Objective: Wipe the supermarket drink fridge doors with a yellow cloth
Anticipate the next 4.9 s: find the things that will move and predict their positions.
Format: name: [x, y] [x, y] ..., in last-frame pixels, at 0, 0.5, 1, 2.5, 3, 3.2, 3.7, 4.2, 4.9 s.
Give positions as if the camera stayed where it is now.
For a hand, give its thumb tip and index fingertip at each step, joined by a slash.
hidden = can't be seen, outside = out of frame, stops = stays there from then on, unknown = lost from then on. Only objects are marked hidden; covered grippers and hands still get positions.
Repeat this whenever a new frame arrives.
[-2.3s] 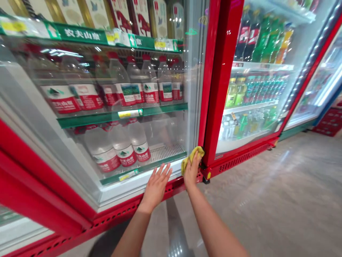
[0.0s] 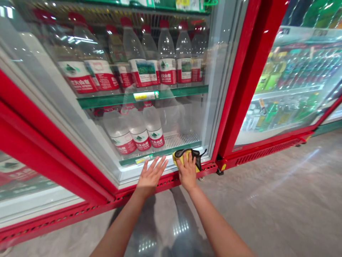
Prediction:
yellow cloth with black trim: [186, 158] [179, 165] [177, 163] [159, 159] [160, 162] [150, 167] [147, 164] [136, 163] [125, 166]
left hand: [157, 174]/[168, 162] [147, 174]/[155, 161] [137, 178]/[146, 164] [118, 187]/[124, 173] [110, 190]/[115, 175] [107, 193]/[111, 178] [102, 197]/[106, 181] [87, 206]/[88, 189] [88, 206]/[84, 190]
right hand: [184, 168]/[177, 158] [178, 173]/[169, 164] [173, 173]/[164, 164] [152, 171]/[143, 159] [152, 175]/[145, 163] [142, 179]/[132, 170] [140, 177]/[130, 166] [129, 177]/[116, 169] [115, 182]/[102, 178]

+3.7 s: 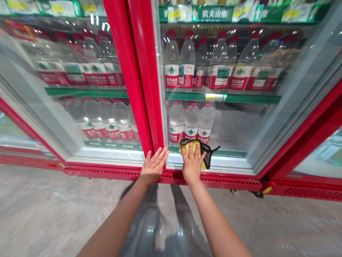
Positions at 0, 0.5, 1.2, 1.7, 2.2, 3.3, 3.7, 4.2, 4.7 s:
yellow cloth with black trim: [194, 152] [188, 148] [182, 147] [182, 141] [175, 147] [176, 134] [178, 157] [180, 153] [189, 154]
left hand: [162, 164]/[169, 153] [152, 167]/[159, 154] [152, 166]/[157, 154] [152, 166]/[156, 154] [147, 164]/[153, 150] [145, 156]/[146, 142] [146, 157]/[148, 143] [152, 155]/[155, 141] [158, 152]/[160, 140]
right hand: [187, 161]/[181, 149] [180, 157]/[173, 147] [172, 157]/[164, 150] [173, 151]/[164, 145] [167, 159]/[157, 155] [170, 146]/[160, 139] [169, 166]/[165, 163] [171, 162]/[164, 158] [181, 162]/[174, 157]

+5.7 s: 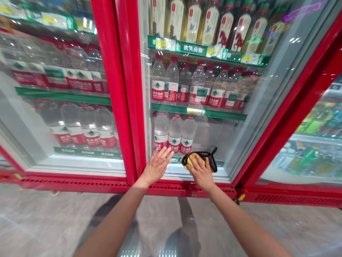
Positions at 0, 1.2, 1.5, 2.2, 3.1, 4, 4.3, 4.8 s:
yellow cloth with black trim: [199, 161] [216, 161] [230, 158] [228, 163] [243, 156] [247, 151] [245, 149] [240, 145]
left hand: [165, 162]/[174, 153] [187, 166]/[198, 156] [193, 164]/[205, 155] [201, 165]/[214, 155] [210, 166]/[222, 156] [209, 163]/[222, 154] [208, 161]/[221, 150] [202, 160]/[215, 148]
right hand: [189, 169]/[184, 163] [208, 169]/[203, 163] [221, 166]/[218, 158] [222, 168]/[218, 160] [239, 158]/[248, 148] [242, 152]/[254, 143] [236, 153]/[240, 141] [228, 149]/[230, 138]

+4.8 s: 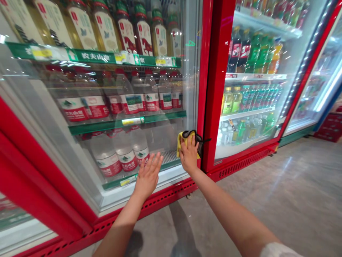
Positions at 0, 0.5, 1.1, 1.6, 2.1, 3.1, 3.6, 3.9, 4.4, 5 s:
yellow cloth with black trim: [189, 143] [183, 148] [181, 146] [171, 160] [160, 168] [124, 171] [114, 176] [108, 188] [104, 186] [88, 185]
left hand: [157, 172]/[162, 157] [151, 176]/[156, 160] [135, 186]/[141, 169] [125, 192]/[132, 174] [112, 196]/[120, 178] [79, 211]/[78, 193] [68, 219]/[52, 205] [60, 225]/[55, 207] [54, 229]/[53, 208] [47, 229]/[48, 207]
right hand: [181, 151]/[179, 139] [176, 157]/[172, 146] [172, 156]/[170, 144] [163, 171]/[156, 167] [155, 180]/[145, 180] [111, 186]/[99, 181] [102, 193]/[89, 187] [95, 207]/[80, 203] [88, 206]/[75, 204] [75, 203]/[52, 204]

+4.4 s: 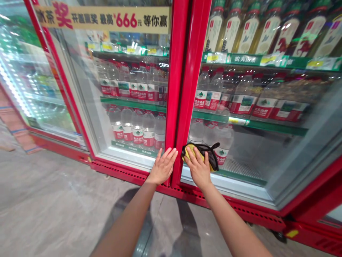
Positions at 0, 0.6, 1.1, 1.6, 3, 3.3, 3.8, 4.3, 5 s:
yellow cloth with black trim: [200, 156] [195, 149] [191, 162] [195, 136] [214, 129] [216, 145] [235, 149] [260, 144] [266, 149]
left hand: [172, 164]/[179, 152] [170, 162]/[176, 150] [170, 160]/[174, 147] [170, 150]/[171, 137] [183, 151]/[187, 138] [187, 150]/[191, 137] [199, 147]/[205, 134] [214, 149]/[225, 137] [232, 154]/[248, 143]
right hand: [188, 163]/[183, 157] [185, 157]/[177, 149] [182, 172]/[175, 166] [184, 144]/[176, 136] [202, 139]/[197, 129] [203, 151]/[199, 142] [218, 156]/[219, 142] [248, 149]/[242, 142] [255, 157]/[251, 143]

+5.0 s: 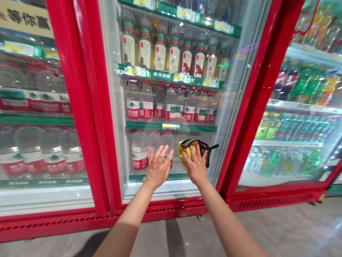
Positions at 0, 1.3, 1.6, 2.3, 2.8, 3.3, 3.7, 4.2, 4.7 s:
yellow cloth with black trim: [193, 152] [227, 144] [230, 139] [224, 133] [214, 131] [201, 131] [196, 137] [176, 138] [156, 139]
left hand: [167, 164]/[175, 151] [187, 167]/[196, 153] [189, 167]/[198, 153] [187, 166]/[195, 153] [181, 162]/[187, 148] [165, 157]/[164, 139] [152, 159]/[148, 139] [140, 161]/[133, 141] [125, 163]/[116, 144]
right hand: [188, 161]/[182, 149] [221, 150]/[228, 140] [226, 141]/[235, 130] [219, 141]/[222, 128] [206, 140]/[208, 126] [191, 139]/[194, 126] [184, 142]/[188, 131] [165, 147]/[160, 137] [147, 148]/[135, 138]

